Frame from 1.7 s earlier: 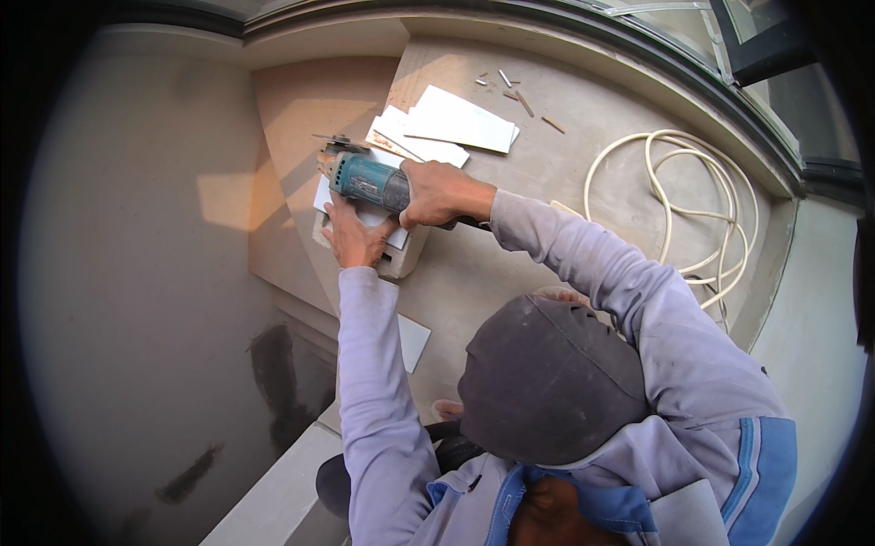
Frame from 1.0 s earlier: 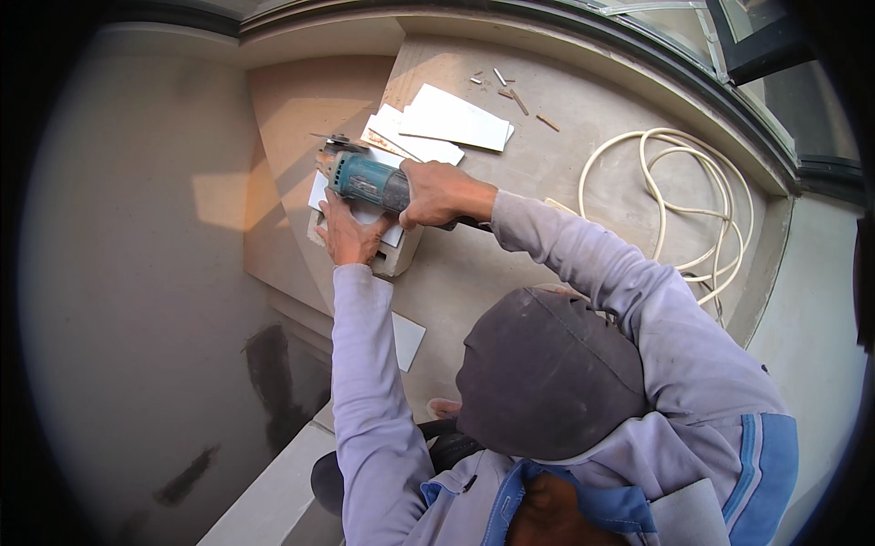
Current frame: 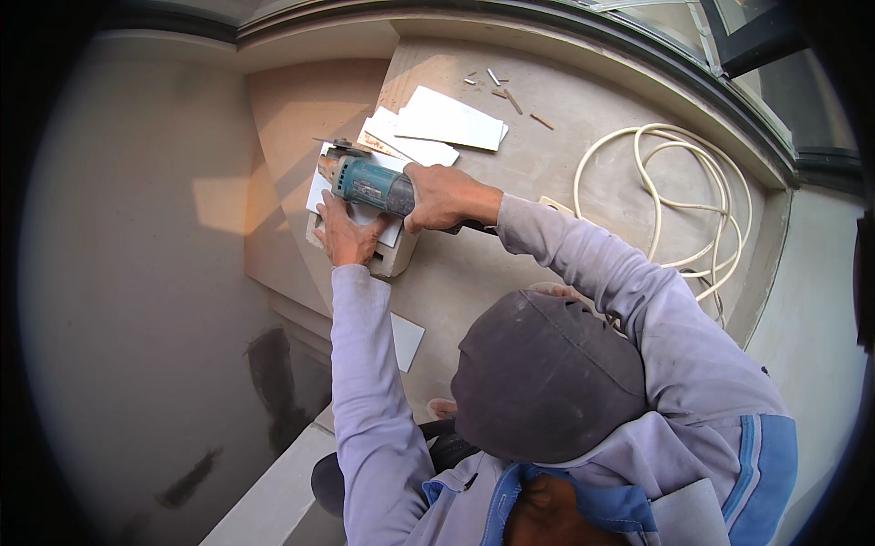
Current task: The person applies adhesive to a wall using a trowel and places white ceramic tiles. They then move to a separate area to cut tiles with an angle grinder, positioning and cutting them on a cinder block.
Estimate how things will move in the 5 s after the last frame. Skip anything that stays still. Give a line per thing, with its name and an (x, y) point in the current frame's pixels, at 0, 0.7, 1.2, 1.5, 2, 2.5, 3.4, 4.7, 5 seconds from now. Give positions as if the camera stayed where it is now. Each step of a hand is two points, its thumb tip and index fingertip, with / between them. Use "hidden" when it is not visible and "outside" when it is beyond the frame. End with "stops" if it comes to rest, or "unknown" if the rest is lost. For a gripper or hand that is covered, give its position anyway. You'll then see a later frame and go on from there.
teal angle grinder: (379, 187) (384, 189) (388, 190) (392, 191) (394, 191) (395, 193) (402, 195) (413, 197) (415, 199)
right hand: (416, 229)/(421, 187) (421, 231)/(426, 188) (426, 232)/(429, 188) (429, 233)/(431, 187) (432, 234)/(434, 188) (434, 236)/(434, 189) (440, 238)/(438, 189) (454, 243)/(451, 196) (456, 245)/(455, 197)

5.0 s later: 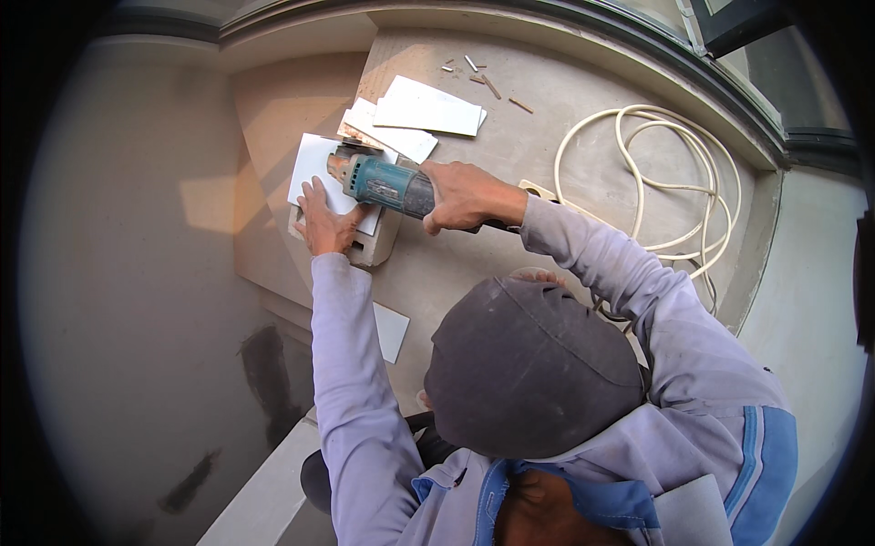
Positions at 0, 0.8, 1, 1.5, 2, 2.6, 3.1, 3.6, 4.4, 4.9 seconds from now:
teal angle grinder: (394, 187) (400, 190) (399, 191) (406, 192) (409, 193) (412, 194) (415, 195) (417, 197) stops
right hand: (435, 231)/(434, 184) (442, 233)/(438, 183) (442, 234)/(438, 182) (447, 239)/(446, 188) (452, 242)/(449, 191) (456, 242)/(452, 191) (459, 243)/(455, 193) (464, 245)/(458, 194) stops

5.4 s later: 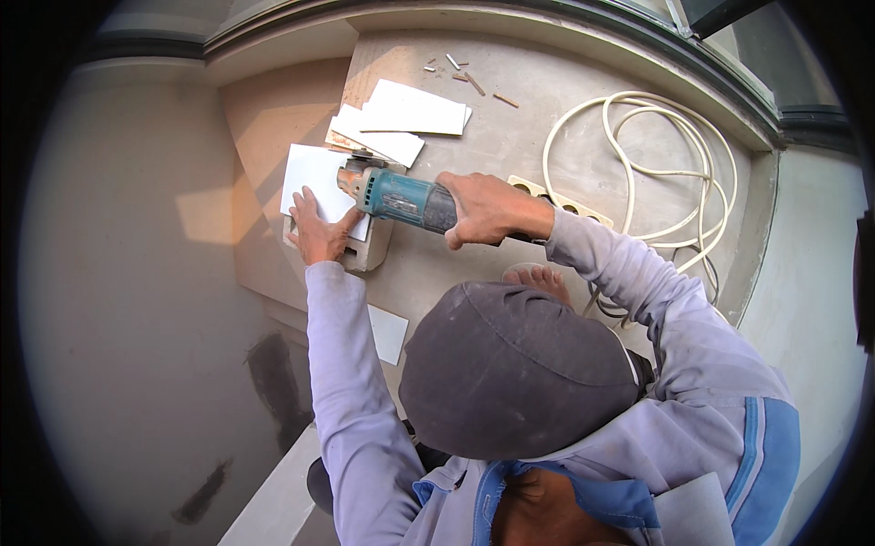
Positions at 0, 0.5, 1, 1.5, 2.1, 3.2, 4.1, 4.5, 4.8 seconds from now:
teal angle grinder: (409, 199) (415, 172) (513, 126) (519, 137) (495, 154) (485, 144) (471, 145) (471, 153) (477, 143)
white ceramic tile: (330, 191) (330, 191) (318, 189) (394, 301) (441, 298) stops
white ceramic tile: (386, 332) (386, 332) (386, 332) (386, 332) (386, 332) (377, 314) (390, 327) stops
left hand: (362, 212)/(302, 189) (325, 209)/(274, 202) (292, 196)/(278, 194) (376, 263)/(371, 251) (423, 270)/(416, 260) (391, 324)/(331, 297) (430, 333)/(368, 314) (428, 342)/(371, 317) (418, 342)/(362, 314)
right hand: (459, 244)/(449, 195) (461, 227)/(455, 179) (537, 191)/(538, 153) (544, 207)/(545, 163) (527, 216)/(526, 177) (511, 201)/(516, 167) (505, 201)/(504, 172) (500, 207)/(501, 174) (504, 199)/(506, 170)

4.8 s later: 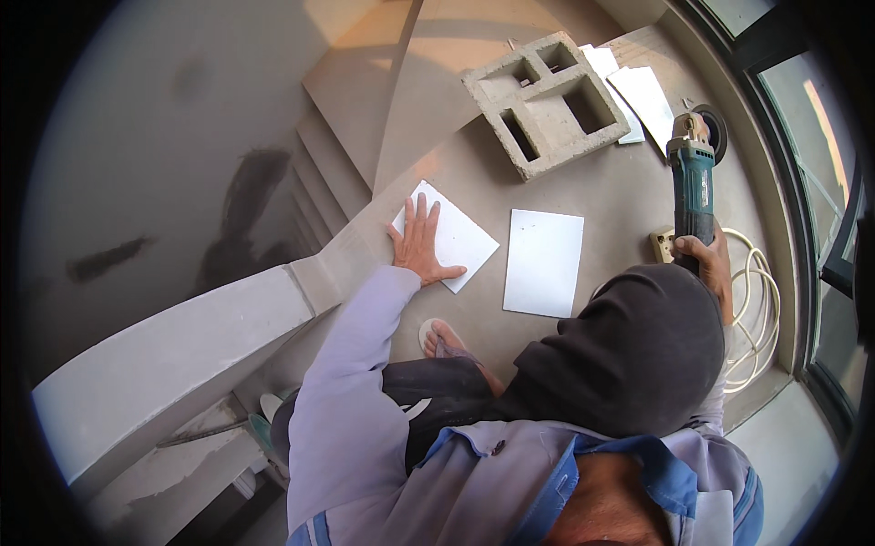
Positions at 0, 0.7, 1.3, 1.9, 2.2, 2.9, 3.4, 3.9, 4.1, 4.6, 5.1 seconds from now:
teal angle grinder: (693, 188) (691, 188) (693, 175) (701, 187) (686, 147) (555, 53) stops
white ceramic tile: (443, 236) (425, 210) (504, 77) (544, 93) (545, 95) (555, 97) stops
left hand: (462, 270)/(435, 204) (413, 188)/(393, 177) (453, 1)/(448, 19) (526, 36)/(514, 35) (525, 31)/(513, 29) (550, 46)/(544, 49) stops
right hand: (681, 240)/(685, 221) (681, 242)/(687, 220) (683, 231)/(688, 198) (691, 242)/(697, 217) (683, 210)/(689, 177) (567, 112)/(586, 91) stops

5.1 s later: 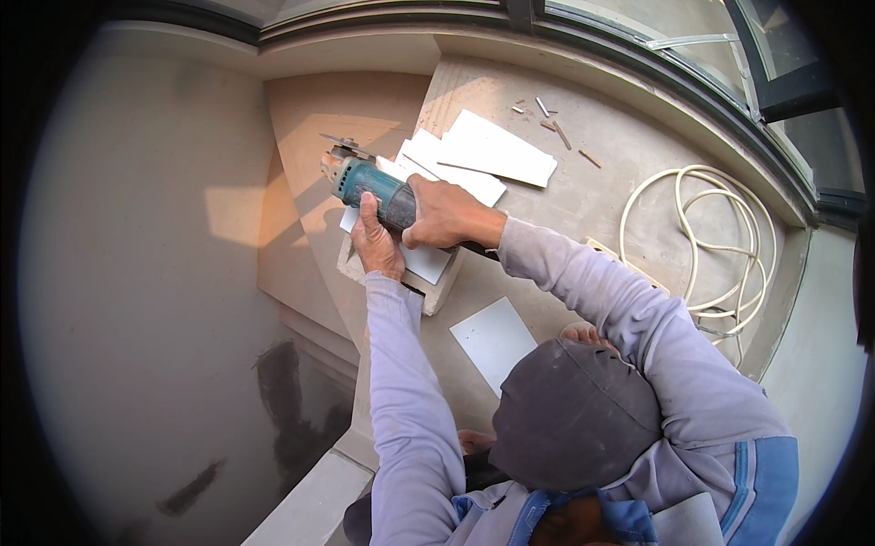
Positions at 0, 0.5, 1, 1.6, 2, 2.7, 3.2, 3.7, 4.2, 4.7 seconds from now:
teal angle grinder: (377, 191) (377, 192) (378, 192) (378, 194) (381, 196) (383, 197) (385, 197) (387, 198) stops
left hand: (362, 195)/(379, 188) (362, 194)/(378, 190) (413, 237)/(362, 213) (444, 255)/(380, 207) (444, 255)/(382, 205) (443, 252)/(384, 204) (443, 253)/(386, 203) (443, 253)/(380, 203) (441, 251)/(381, 204) (436, 249)/(387, 207)
right hand: (415, 243)/(423, 198) (415, 243)/(424, 198) (415, 242)/(425, 199) (416, 241)/(424, 199) (419, 243)/(425, 200) (421, 244)/(428, 202) (424, 245)/(432, 204) (427, 248)/(434, 207) stops

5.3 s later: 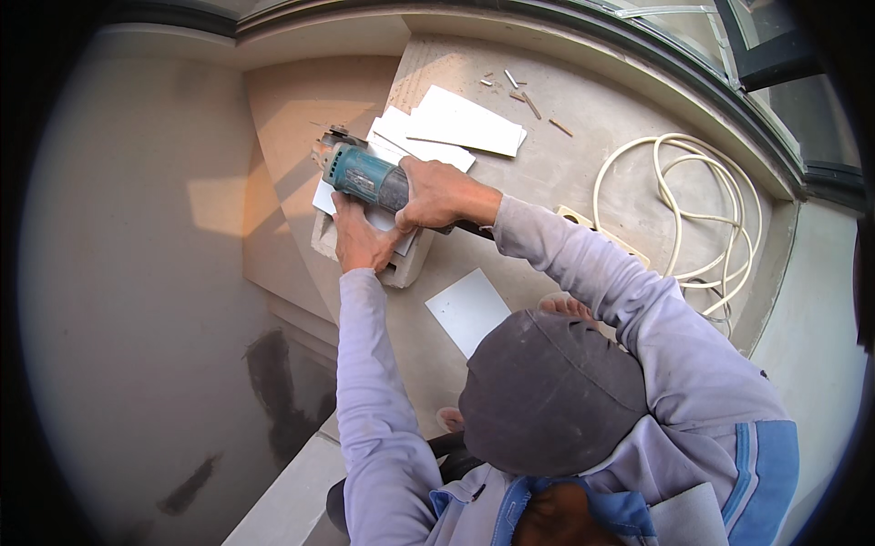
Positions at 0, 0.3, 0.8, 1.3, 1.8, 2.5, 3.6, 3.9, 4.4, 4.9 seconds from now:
teal angle grinder: (366, 177) (369, 178) (372, 181) (375, 181) (380, 184) (385, 186) (394, 190) (397, 191) (402, 194) (407, 196)
left hand: (409, 222)/(361, 183) (414, 223)/(359, 183) (413, 222)/(351, 181) (414, 221)/(322, 187) (414, 220)/(323, 186) stops
right hand: (409, 226)/(417, 182) (409, 227)/(418, 183) (413, 228)/(421, 184) (416, 231)/(424, 184) (420, 234)/(427, 187) (425, 236)/(432, 187) (435, 239)/(442, 192) unknown

